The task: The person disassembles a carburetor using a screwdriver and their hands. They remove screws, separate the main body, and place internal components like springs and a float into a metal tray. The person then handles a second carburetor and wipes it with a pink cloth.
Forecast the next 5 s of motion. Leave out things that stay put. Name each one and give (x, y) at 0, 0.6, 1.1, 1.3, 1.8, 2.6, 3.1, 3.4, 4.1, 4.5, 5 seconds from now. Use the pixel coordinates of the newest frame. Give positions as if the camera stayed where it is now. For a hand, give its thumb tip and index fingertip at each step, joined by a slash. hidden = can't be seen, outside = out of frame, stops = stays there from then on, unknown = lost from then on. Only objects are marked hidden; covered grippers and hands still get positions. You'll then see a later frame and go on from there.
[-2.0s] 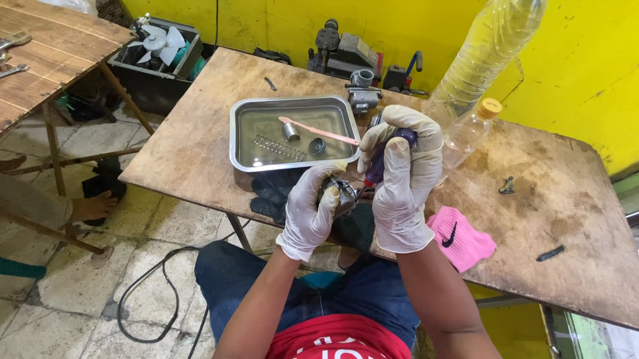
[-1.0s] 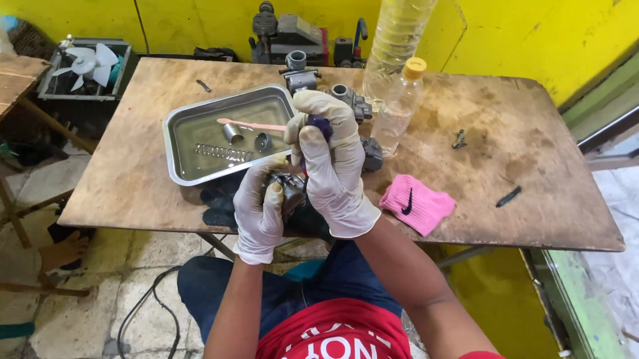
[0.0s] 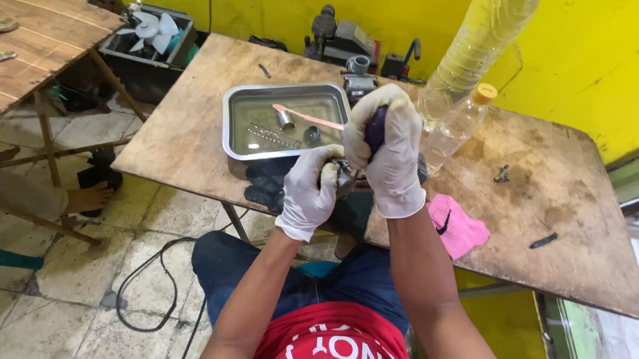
silver carburetor with cylindrical barrel: (340, 178) (340, 178) (327, 180) (320, 182) (297, 176) stops
purple and red screwdriver: (373, 143) (379, 141) (390, 165) (351, 196) (353, 203) (364, 201) stops
dark grey carburetor: (421, 169) (421, 169) (421, 169) (421, 169) (421, 169) (396, 158) (400, 165) (402, 173) (393, 160) (395, 157) (399, 158)
left hand: (332, 162)/(343, 153) (331, 161)/(344, 153) (311, 159)/(328, 150) (293, 158)/(312, 145) (262, 153)/(278, 136) (258, 153)/(270, 130) stops
right hand: (408, 97)/(358, 119) (419, 97)/(392, 83) (388, 166)/(380, 143) (348, 198)/(341, 178) (345, 203)/(346, 186) (405, 170)/(408, 159) (421, 174)/(419, 176) (433, 169)/(432, 172) (414, 144)/(418, 141) (425, 148)/(419, 143) (436, 143)/(425, 137)

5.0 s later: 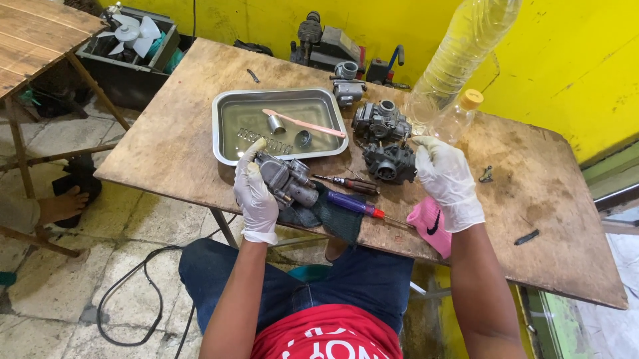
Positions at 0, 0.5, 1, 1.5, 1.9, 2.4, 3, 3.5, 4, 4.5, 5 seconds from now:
large silver carburetor with round cap: (380, 121) (380, 121) (380, 121) (380, 121) (369, 119) (369, 119) (364, 95) (357, 216) (356, 209) (354, 201) (354, 200)
left hand: (250, 161)/(263, 139) (249, 160)/(261, 138) (250, 161)/(262, 139) (247, 163)/(257, 139) (262, 163)/(254, 138) (262, 162)/(252, 138) (256, 166)/(241, 138) (247, 171)/(226, 140) (249, 172)/(230, 142) (251, 172)/(230, 142) (258, 174)/(235, 148)
right hand: (423, 148)/(412, 141) (423, 148)/(412, 142) (401, 146)/(401, 132) (363, 119)/(372, 98) (366, 128)/(374, 100) (364, 134)/(372, 107) (359, 97)/(373, 69) (355, 195)/(344, 185) (356, 184)/(348, 176) (356, 180)/(353, 167) (363, 178)/(360, 159)

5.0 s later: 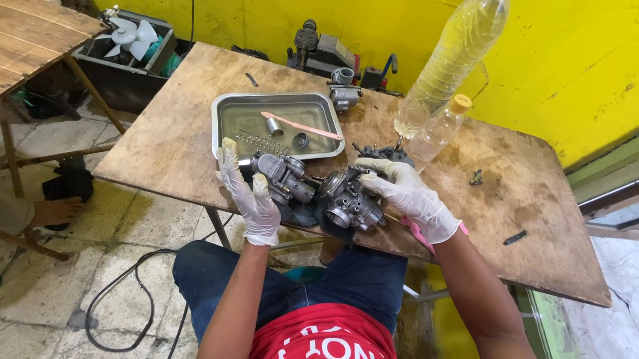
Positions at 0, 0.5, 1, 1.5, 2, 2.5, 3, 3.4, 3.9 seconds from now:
pink cloth with black logo: (423, 232) (429, 226) (498, 187) (477, 173) (478, 187) (459, 195) (455, 198) (456, 199) (492, 208)
small bunch of dark screws: (476, 177) (476, 177) (473, 184) (469, 190) (467, 195) hidden hidden hidden (460, 202)
right hand: (359, 178)/(356, 160) (428, 213)/(439, 195) (516, 177)/(518, 178) (473, 171)/(478, 169) (471, 184)/(467, 174) (446, 191)/(443, 177) (457, 182)/(451, 171) (456, 185)/(451, 173) (478, 193)/(480, 185)

